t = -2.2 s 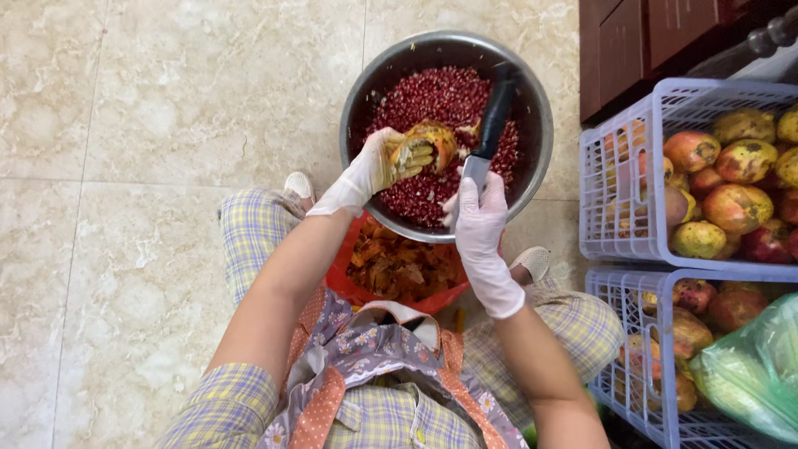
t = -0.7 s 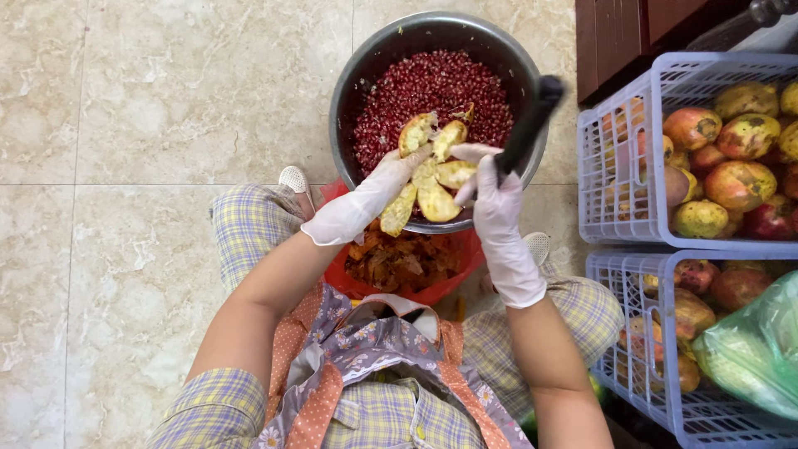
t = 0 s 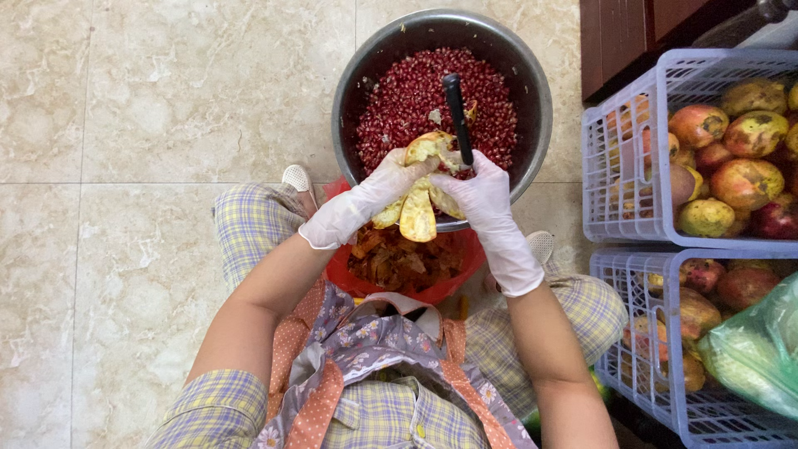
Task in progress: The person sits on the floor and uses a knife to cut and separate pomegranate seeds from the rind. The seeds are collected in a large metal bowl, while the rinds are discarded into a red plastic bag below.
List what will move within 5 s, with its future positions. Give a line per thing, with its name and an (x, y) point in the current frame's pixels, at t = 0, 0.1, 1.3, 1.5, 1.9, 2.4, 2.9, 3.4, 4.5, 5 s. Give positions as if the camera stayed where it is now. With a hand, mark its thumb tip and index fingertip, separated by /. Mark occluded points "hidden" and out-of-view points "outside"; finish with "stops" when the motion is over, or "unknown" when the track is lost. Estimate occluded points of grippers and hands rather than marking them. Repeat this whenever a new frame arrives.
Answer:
black-handled knife: (463, 140) (462, 140) (515, 141) (534, 145) (526, 151) (535, 152) (538, 151) (548, 150) (496, 136) (495, 137)
large split pomegranate rind: (421, 187) (421, 185) (407, 266) (399, 255) hidden hidden hidden hidden hidden hidden
pale pomegranate membrane scraps: hidden hidden (440, 116) (440, 116) (428, 116) (435, 103) (437, 125) (462, 132) (451, 168) (450, 165)
left hand: (436, 160)/(444, 158) (437, 163)/(445, 161) (397, 262)/(411, 249) (400, 262)/(405, 244) (436, 115)/(426, 106) (441, 116)/(440, 107) (436, 133)/(444, 130) (462, 139)/(463, 138) (447, 168)/(455, 155) (442, 165)/(446, 158)
right hand: (435, 178)/(445, 158) (437, 174)/(443, 160) (493, 166)/(494, 146) (508, 162)/(509, 146) (502, 175)/(495, 158) (510, 175)/(502, 160) (512, 174)/(504, 158) (520, 172)/(513, 157) (461, 161)/(467, 155) (460, 169)/(463, 157)

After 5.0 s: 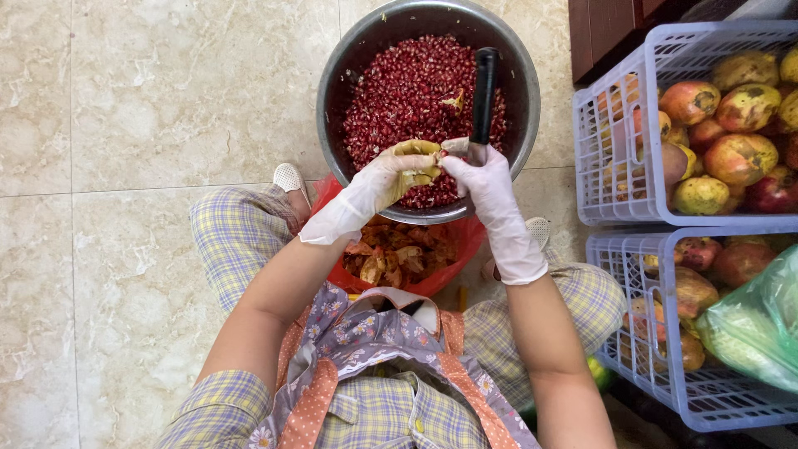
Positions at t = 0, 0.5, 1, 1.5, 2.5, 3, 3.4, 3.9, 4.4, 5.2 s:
black-handled knife: (481, 127) (464, 132) (464, 131) (508, 118) (517, 147) (457, 131) (455, 133) (448, 128) (439, 141) (453, 139)
small pomegranate wedge: (455, 101) (455, 101) (455, 101) (455, 101) (456, 100) (420, 122) (414, 121) (413, 116) (415, 115) (424, 112)
pale pomegranate membrane scraps: (435, 158) (430, 166) (432, 162) (403, 210) hidden hidden hidden hidden hidden hidden
left hand: (429, 159)/(433, 151) (429, 154)/(434, 155) (425, 157)/(428, 151) (407, 206)/(413, 193) (464, 113)/(462, 83) (402, 95)/(430, 96) (400, 109)/(416, 107) (399, 102)/(414, 103) (403, 103)/(414, 99) (426, 111)/(424, 96)
right hand: (447, 162)/(449, 150) (437, 164)/(442, 152) (444, 166)/(440, 151) (466, 152)/(479, 134) (501, 157)/(493, 159) (442, 168)/(440, 166) (435, 172)/(436, 168) (424, 170)/(420, 164) (433, 166)/(431, 166) (458, 165)/(449, 164)

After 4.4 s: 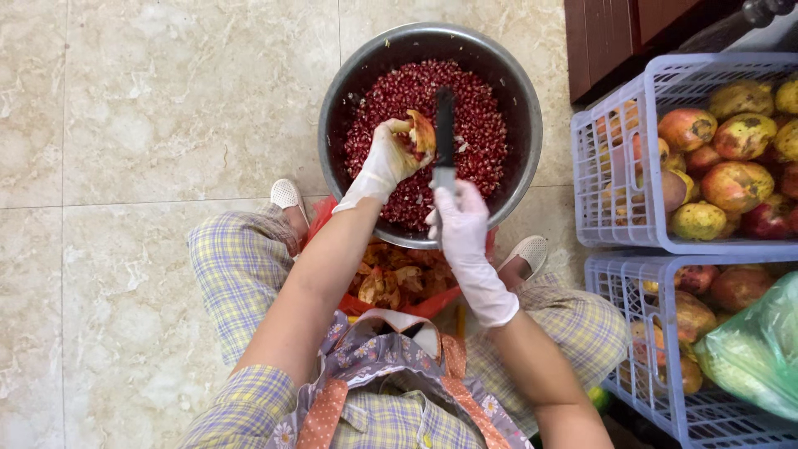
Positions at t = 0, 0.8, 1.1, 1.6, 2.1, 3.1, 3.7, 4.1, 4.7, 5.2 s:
black-handled knife: (444, 160) (457, 158) (527, 142) (578, 177) (586, 183) (598, 191) (599, 186) (593, 186) (590, 187) (556, 179)
small pomegranate wedge: (420, 133) (432, 134) (439, 147) (445, 267) hidden hidden hidden hidden hidden hidden
white pith bits: hidden hidden hidden (472, 146) (472, 146) (466, 139) (467, 125) (440, 143) (431, 149) (424, 260)
left hand: (407, 120)/(417, 116) (430, 129)/(428, 114) (421, 127)/(423, 127) (420, 236)/(424, 231) (394, 152)/(393, 151) (448, 135)/(454, 131) (459, 121)/(458, 122) (431, 134)/(430, 136) (427, 154)/(428, 154) (412, 273)/(426, 262)
right hand: (438, 184)/(436, 183) (463, 182)/(453, 181) (502, 167)/(503, 160) (523, 172)/(530, 169) (530, 180)/(540, 175) (539, 186)/(554, 182) (543, 181)/(557, 179) (538, 182)/(548, 178) (534, 184)/(545, 181) (507, 180)/(512, 181)

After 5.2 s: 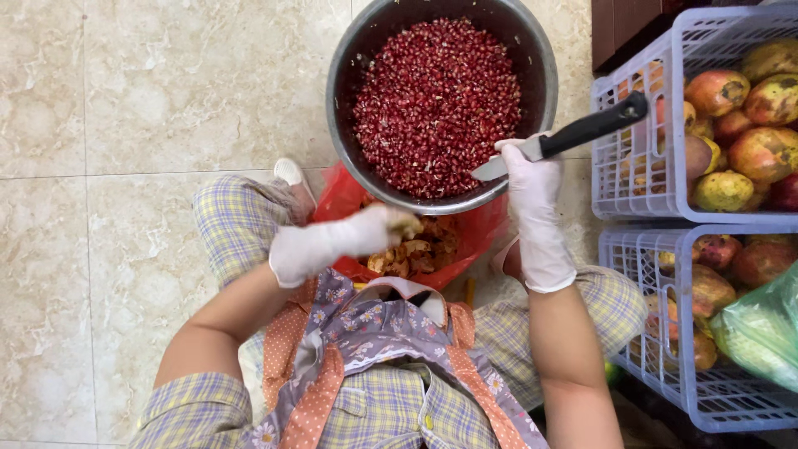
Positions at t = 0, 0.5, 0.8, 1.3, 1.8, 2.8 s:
black-handled knife: (559, 141) (530, 146) (548, 151) (565, 146) (567, 142) (508, 146)
left hand: (404, 240)/(419, 230) (409, 201)/(418, 166) (431, 148)/(466, 129) (339, 105)/(338, 85) (426, 86)/(423, 86) (418, 159)/(422, 156)
right hand: (506, 142)/(511, 143) (488, 140)/(493, 137) (507, 139)/(518, 131) (526, 134)/(527, 131) (529, 128)/(522, 133) (483, 130)/(478, 105)

